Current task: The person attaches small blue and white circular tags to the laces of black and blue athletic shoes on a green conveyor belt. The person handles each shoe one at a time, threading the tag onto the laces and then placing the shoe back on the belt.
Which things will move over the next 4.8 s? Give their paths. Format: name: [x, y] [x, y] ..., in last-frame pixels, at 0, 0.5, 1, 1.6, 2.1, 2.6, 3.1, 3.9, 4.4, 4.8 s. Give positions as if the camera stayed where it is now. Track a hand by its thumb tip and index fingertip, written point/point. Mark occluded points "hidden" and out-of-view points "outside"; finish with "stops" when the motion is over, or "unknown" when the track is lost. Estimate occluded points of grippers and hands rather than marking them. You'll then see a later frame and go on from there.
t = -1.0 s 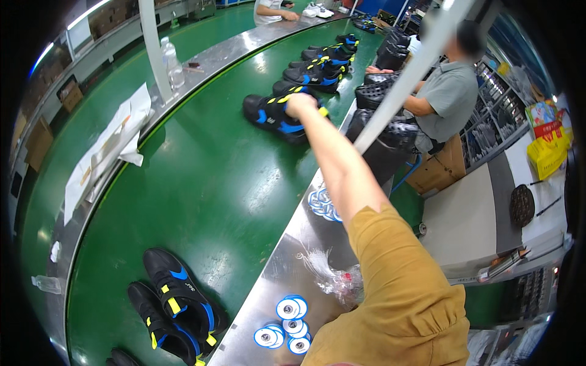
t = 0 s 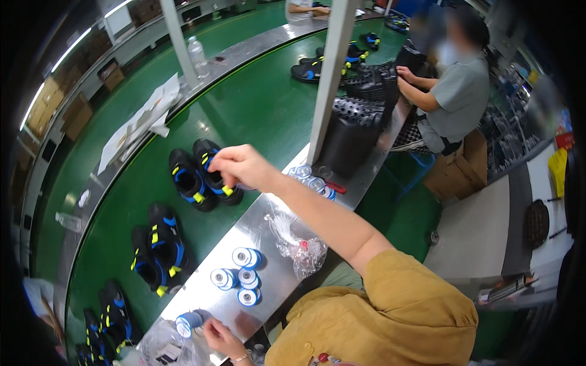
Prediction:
round blue and white tag with string: hidden hidden hidden hidden hidden hidden [216, 220] [200, 238] [190, 241] [188, 241]
left hand: [213, 321]/[214, 319] [193, 218]/[191, 215] [195, 203]/[194, 203] [201, 220]/[199, 218] [195, 219]/[199, 221] [194, 227]/[195, 228] [187, 235]/[189, 235] [181, 235]/[185, 236] [179, 236]/[181, 238] [178, 239]/[176, 229]
right hand: [214, 165]/[212, 171] [227, 200]/[228, 200] [221, 194]/[223, 196] [220, 210]/[220, 210] [217, 210]/[217, 213] [207, 220]/[207, 221] [214, 217]/[201, 211] [198, 234]/[193, 229] [186, 227]/[186, 225] [183, 229]/[185, 230]

